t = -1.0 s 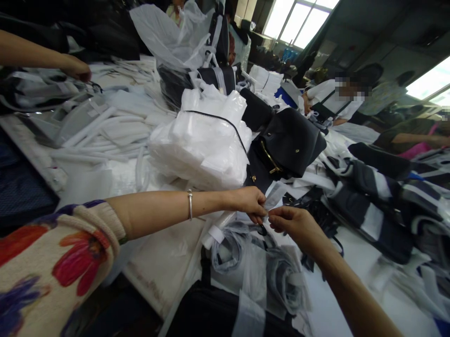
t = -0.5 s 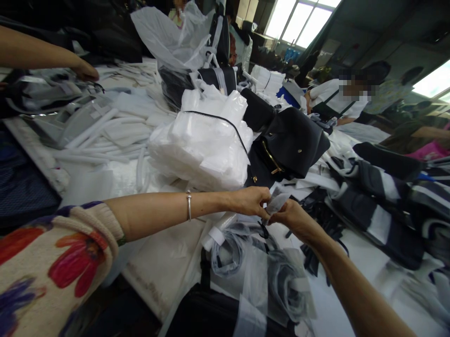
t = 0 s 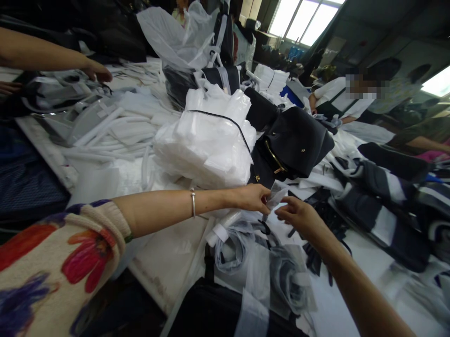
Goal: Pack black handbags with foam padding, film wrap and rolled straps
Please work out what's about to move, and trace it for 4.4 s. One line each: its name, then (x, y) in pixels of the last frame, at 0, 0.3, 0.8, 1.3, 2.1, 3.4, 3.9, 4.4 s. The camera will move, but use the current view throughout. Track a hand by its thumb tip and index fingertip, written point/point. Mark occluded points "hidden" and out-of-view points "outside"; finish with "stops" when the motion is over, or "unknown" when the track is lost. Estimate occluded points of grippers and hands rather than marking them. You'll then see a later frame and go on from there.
black handbag with foam wrap: (246, 298) (246, 298) (246, 298) (246, 298) (246, 298) (246, 298) (246, 298) outside
small tag in plastic sleeve: (276, 195) (275, 195) (268, 190) (277, 193) (278, 193) hidden hidden hidden
left hand: (269, 216)/(270, 211) (270, 216)/(269, 213) (266, 210)/(266, 211) (270, 208)/(269, 211) (275, 207)/(272, 200) (270, 245)/(264, 237) (275, 232)/(261, 229) (188, 267)/(193, 258)
right hand: (273, 214)/(273, 207) (268, 226)/(272, 222) (261, 211)/(268, 216) (270, 212)/(274, 215) (261, 213)/(262, 218) (264, 233)/(262, 230) (304, 223)/(299, 227) outside

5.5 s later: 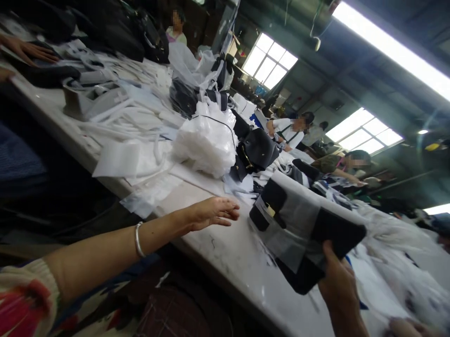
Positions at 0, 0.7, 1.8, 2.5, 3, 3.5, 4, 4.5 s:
black handbag with foam wrap: (301, 229) (259, 242) (237, 243) (236, 246) (239, 247) (238, 247) (243, 247) (246, 244)
left hand: (239, 203)/(239, 209) (228, 189)/(235, 186) (237, 208)/(244, 211) (240, 210)/(243, 210) (239, 219)/(242, 219) (238, 220)/(242, 218) (244, 216)/(252, 209) (218, 218)/(207, 215)
right hand: (311, 254)/(315, 242) (280, 255)/(263, 259) (253, 234)/(251, 230) (248, 230)/(252, 232) (258, 237)/(259, 233) (253, 242)/(256, 248) (268, 242)/(270, 244) (277, 217)/(274, 212)

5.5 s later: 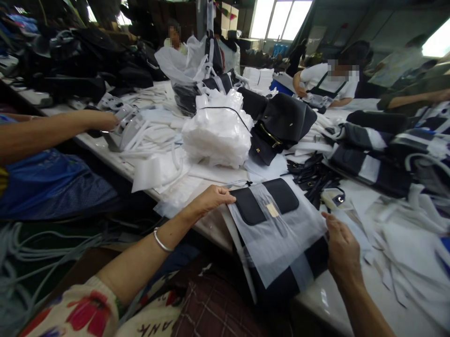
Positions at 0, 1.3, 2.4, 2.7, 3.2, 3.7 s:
small tag in plastic sleeve: hidden hidden hidden (238, 173) (237, 167) (252, 190)
left hand: (236, 200)/(224, 204) (224, 182)/(229, 181) (234, 186)/(243, 180) (234, 179)/(237, 176) (236, 205)/(237, 190) (236, 202)/(239, 189)

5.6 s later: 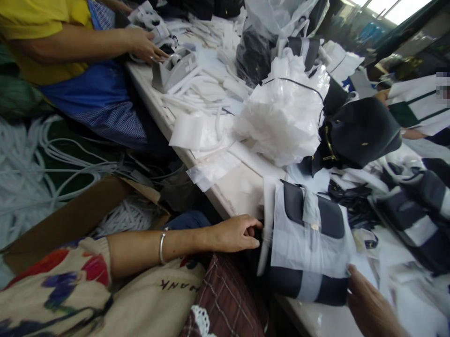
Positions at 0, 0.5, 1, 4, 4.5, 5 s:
black handbag with foam wrap: (308, 242) (306, 239) (299, 233) (296, 239) (298, 240) (286, 236)
left hand: (258, 244)/(263, 232) (259, 257)/(255, 241) (247, 238)/(255, 232) (257, 230)/(251, 232) (249, 236)/(243, 239) (246, 229)/(242, 231)

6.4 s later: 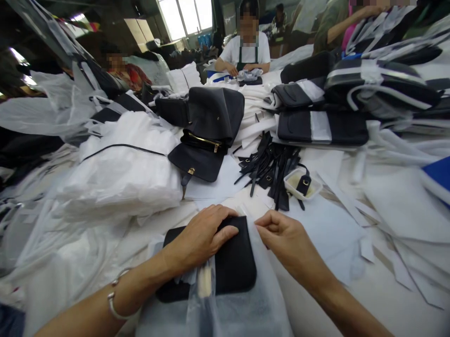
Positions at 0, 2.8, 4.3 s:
black handbag with foam wrap: (211, 292) (196, 311) (199, 305)
left hand: (236, 228)/(240, 219) (137, 266)/(156, 236) outside/(143, 289)
right hand: (253, 228)/(258, 234) outside/(249, 325) outside/(268, 336)

